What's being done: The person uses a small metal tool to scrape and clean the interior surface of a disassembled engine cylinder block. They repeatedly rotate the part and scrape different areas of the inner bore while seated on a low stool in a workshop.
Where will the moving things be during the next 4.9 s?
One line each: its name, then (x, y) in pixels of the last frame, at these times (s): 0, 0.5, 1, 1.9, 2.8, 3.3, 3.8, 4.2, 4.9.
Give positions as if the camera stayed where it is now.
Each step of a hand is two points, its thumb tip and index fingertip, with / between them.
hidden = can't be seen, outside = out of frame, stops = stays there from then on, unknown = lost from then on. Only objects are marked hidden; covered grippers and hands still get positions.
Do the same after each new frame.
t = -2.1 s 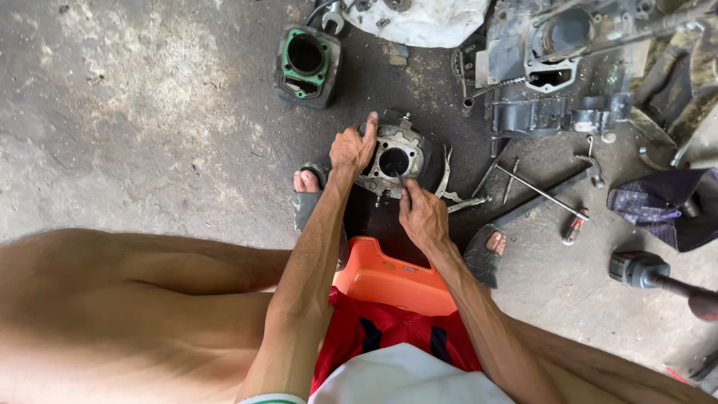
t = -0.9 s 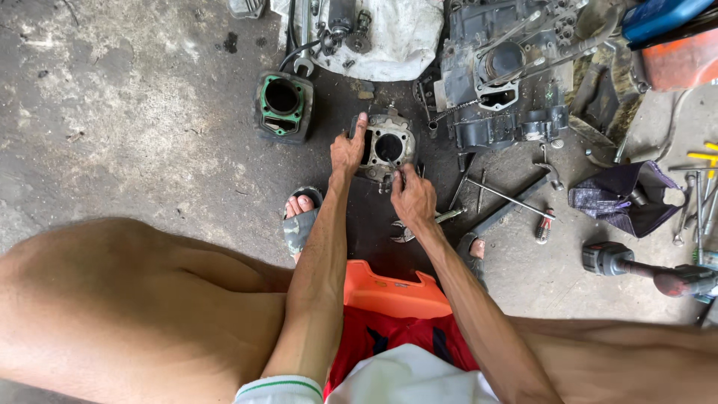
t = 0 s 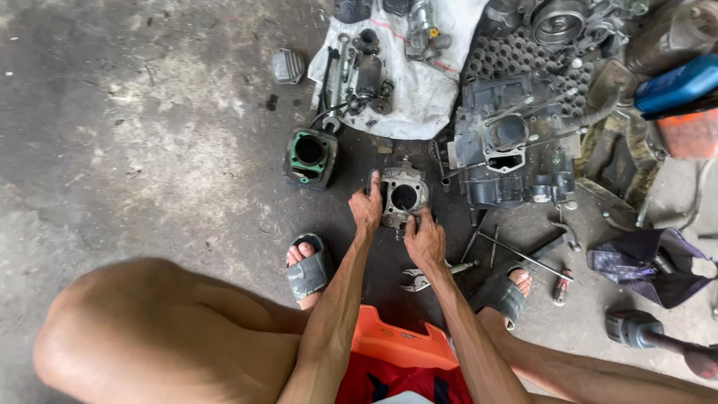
small thin metal scraper: (411, 213) (409, 214) (405, 210) (401, 208) (399, 208) (398, 206) (397, 208) (398, 203) (403, 211)
right hand: (413, 217)/(414, 215) (410, 216)/(411, 216) (406, 215)/(406, 215) (398, 211)/(400, 214) (397, 210)/(400, 213) (398, 206)/(401, 209) (398, 212)/(401, 216) (398, 205)/(400, 209) (399, 215)/(402, 218)

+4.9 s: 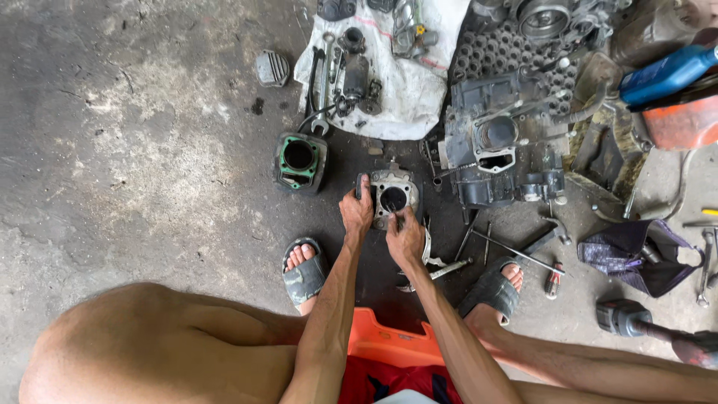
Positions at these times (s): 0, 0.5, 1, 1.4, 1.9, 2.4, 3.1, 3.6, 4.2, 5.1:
left hand: (368, 178)/(370, 199) (368, 178)/(370, 198) (369, 178)/(371, 198) (369, 177)/(370, 197) (368, 179)/(370, 198) (368, 177)/(368, 194) (368, 177)/(369, 195) (345, 175)/(332, 172) (317, 161)/(279, 143) (322, 165)/(281, 143)
right hand: (392, 216)/(395, 219) (390, 214)/(393, 216) (394, 211)/(397, 211) (398, 214)/(401, 214) (392, 209)/(394, 209) (390, 214)/(393, 216) (392, 205)/(394, 206) (409, 199)/(426, 210) (397, 200)/(417, 208) (400, 202)/(423, 205)

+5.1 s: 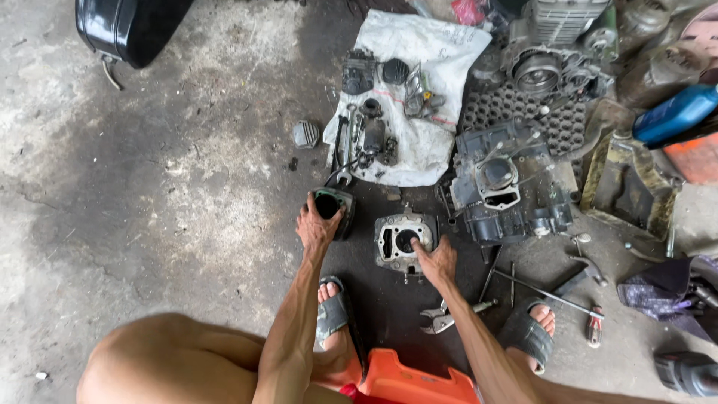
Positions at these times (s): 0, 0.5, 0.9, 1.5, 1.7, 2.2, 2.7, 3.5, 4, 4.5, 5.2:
silver engine cylinder head: (405, 241) (431, 242) (415, 245) (405, 247) (405, 238) (406, 229) (413, 238) stops
small thin metal scraper: hidden hidden hidden hidden hidden hidden hidden (458, 239) (457, 238) (442, 210) (423, 243)
left hand: (343, 209)/(310, 193) (386, 250)/(393, 223) (377, 233)/(360, 210) (383, 206)/(383, 216) (387, 201)/(385, 210) (388, 197)/(375, 209) (387, 207)/(381, 214) (388, 214)/(380, 220) (393, 219)/(388, 198) (417, 221)/(416, 217) (388, 209)/(382, 217)
right hand: (413, 239)/(439, 243) (440, 239)/(458, 247) (423, 243)/(442, 251) (413, 243)/(438, 245) (412, 234)/(438, 234) (433, 218)/(432, 226) (449, 228)/(442, 233) (452, 238)/(451, 237) (463, 243)/(456, 239) (432, 211)/(428, 211) (422, 245)/(424, 245)

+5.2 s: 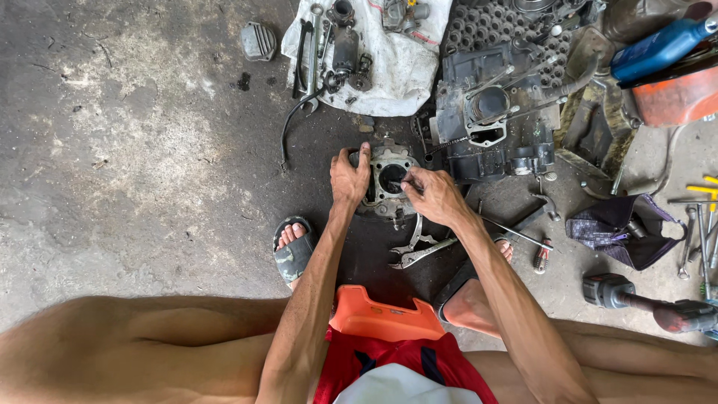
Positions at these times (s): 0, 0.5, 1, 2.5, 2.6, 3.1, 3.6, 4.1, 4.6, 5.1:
right hand: (405, 189)/(407, 189) (405, 183)/(405, 181) (401, 185)/(402, 185) (397, 187)/(392, 180) (397, 184)/(392, 176) (394, 194)/(392, 190) (393, 192)/(392, 189) stops

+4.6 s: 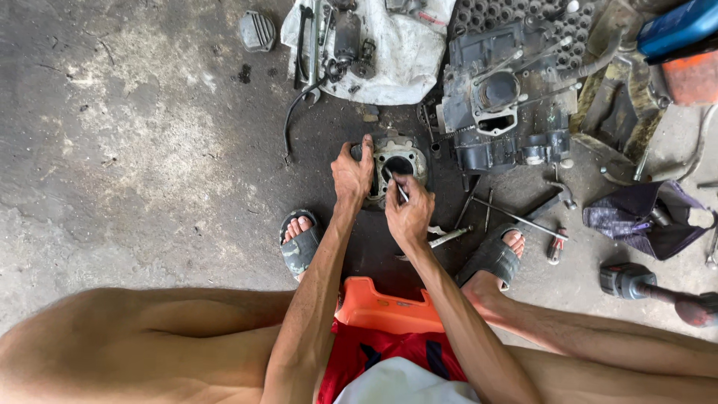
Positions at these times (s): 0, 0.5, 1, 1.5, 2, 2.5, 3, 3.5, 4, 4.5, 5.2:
small thin metal scraper: (398, 186) (397, 187) (408, 189) (412, 185) (413, 191) (414, 189) (415, 188) (413, 189) (418, 183) (423, 180) (411, 174)
right hand: (392, 181)/(391, 178) (391, 182)/(390, 182) (405, 187)/(404, 184) (411, 179)/(409, 176) (411, 184)/(409, 184) (411, 185)/(410, 184) (412, 183)/(411, 184) (412, 183)/(409, 183) (412, 178)/(415, 180) (415, 175)/(417, 176) (403, 172)/(404, 171)

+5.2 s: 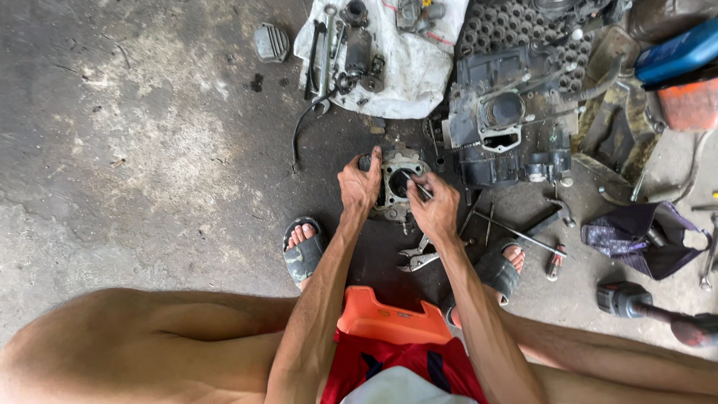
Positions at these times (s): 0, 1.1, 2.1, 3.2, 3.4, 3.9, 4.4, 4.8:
small thin metal scraper: (417, 185) (416, 186) (417, 189) (437, 185) (435, 185) (433, 181) (431, 174) (421, 172)
right hand: (409, 183)/(411, 182) (410, 184)/(409, 184) (415, 182)/(414, 184) (424, 177)/(425, 176) (424, 179)/(425, 178) (421, 177)/(422, 177) (420, 172)/(423, 171) (412, 172)/(416, 170)

